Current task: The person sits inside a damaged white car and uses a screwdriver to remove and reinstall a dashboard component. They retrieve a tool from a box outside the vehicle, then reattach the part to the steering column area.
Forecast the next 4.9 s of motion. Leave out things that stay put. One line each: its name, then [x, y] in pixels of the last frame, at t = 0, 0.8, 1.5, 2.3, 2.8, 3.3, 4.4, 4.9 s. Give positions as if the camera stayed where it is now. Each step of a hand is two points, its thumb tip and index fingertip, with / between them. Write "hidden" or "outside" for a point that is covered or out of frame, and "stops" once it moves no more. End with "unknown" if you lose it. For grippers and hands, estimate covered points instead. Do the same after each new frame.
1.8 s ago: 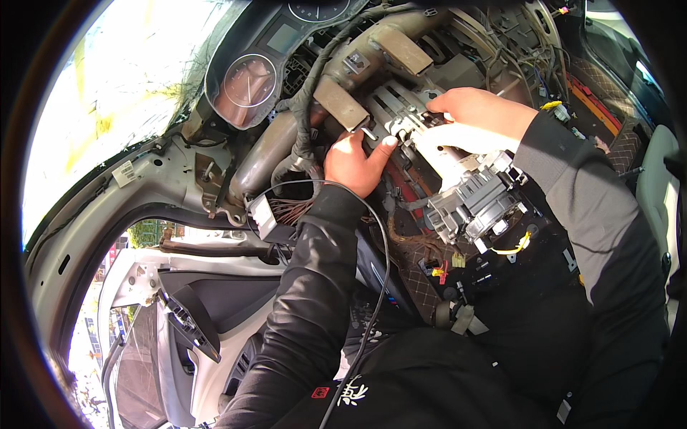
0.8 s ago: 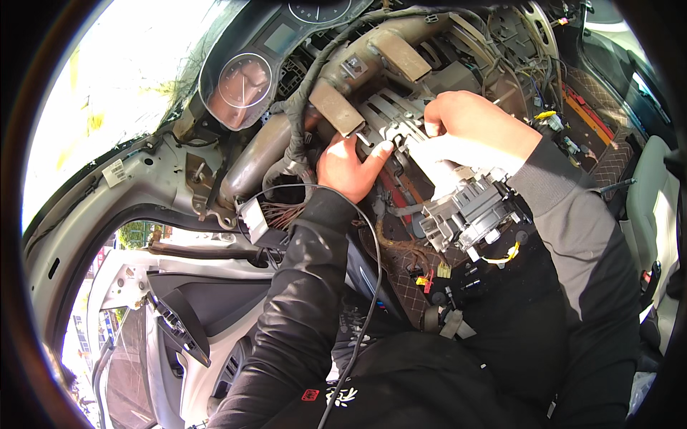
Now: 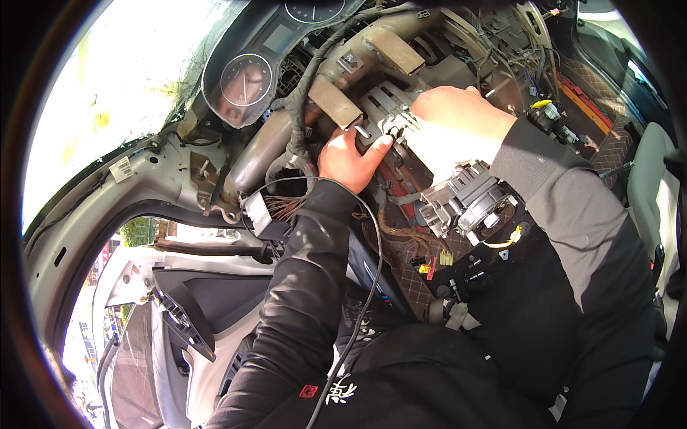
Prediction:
metal steering column assembly: [451, 182] [443, 182] [441, 178] [441, 181] [443, 166] [446, 166] [443, 161] [443, 160]
left hand: [388, 141]/[359, 121] [409, 191]/[354, 144] [424, 228]/[425, 214] [414, 204]/[407, 186] [410, 197]/[407, 187] [411, 194]/[409, 189] [413, 191]/[412, 187] [415, 196]/[407, 191]
right hand: [422, 137]/[435, 134] [432, 152]/[449, 133] [433, 154]/[442, 132] [431, 154]/[439, 120] [491, 237]/[530, 178] [468, 212]/[504, 168] [483, 185]/[486, 172] [479, 185]/[486, 170]

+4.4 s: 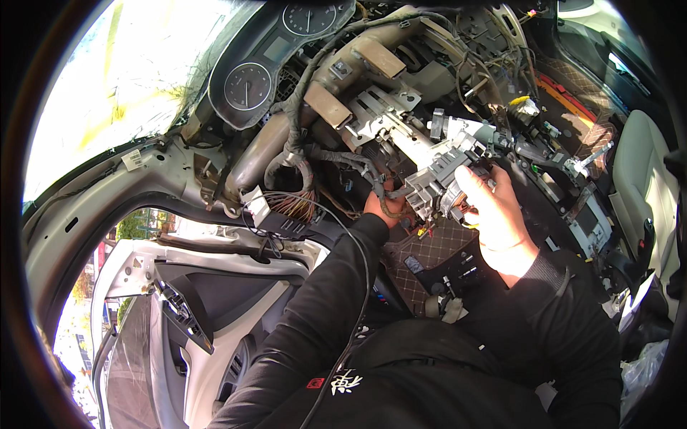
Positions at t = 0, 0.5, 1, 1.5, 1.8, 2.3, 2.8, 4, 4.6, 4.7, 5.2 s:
metal steering column assembly: [429, 159] [429, 158] [428, 160] [429, 156] [428, 157] [428, 156] [428, 157] [420, 146] [418, 145] stops
left hand: [404, 192]/[402, 188] [406, 197]/[398, 193] [367, 160]/[347, 142] [389, 130]/[353, 117] [390, 128]/[364, 112] [390, 127]/[357, 104] [389, 128]/[359, 107] [371, 139]/[344, 122] [368, 155]/[344, 126] [367, 151]/[346, 122] [365, 140]/[347, 119]
right hand: [462, 170]/[468, 163] [459, 171]/[467, 161] [461, 170]/[464, 161] [461, 169]/[465, 163] [462, 169]/[464, 161] [459, 170]/[464, 163] [463, 170]/[467, 163] [452, 160]/[463, 141] [458, 152]/[452, 140] [459, 151]/[448, 140] [453, 153]/[443, 146]

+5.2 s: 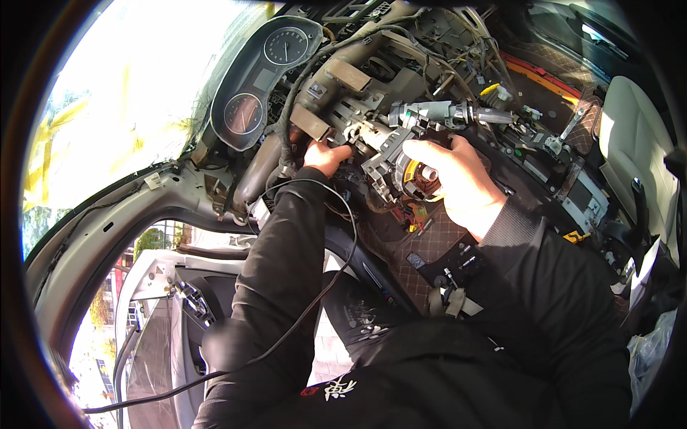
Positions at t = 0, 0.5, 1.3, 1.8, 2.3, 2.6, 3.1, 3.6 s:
metal steering column assembly: [390, 145] [397, 153] [407, 160] [410, 163] [412, 162] [418, 165] stops
left hand: [351, 149]/[335, 132] [351, 154]/[341, 138] [361, 159]/[343, 138] [366, 138]/[352, 136] [363, 138]/[350, 137] [363, 145]/[348, 137] [364, 150]/[348, 139] [362, 156]/[341, 141]
right hand: [410, 146]/[403, 142] [418, 154]/[412, 150] [436, 164]/[435, 158] [439, 165]/[439, 159] [439, 165]/[437, 162] [437, 104]/[446, 91] [393, 110]/[382, 94] [393, 116]/[385, 99]

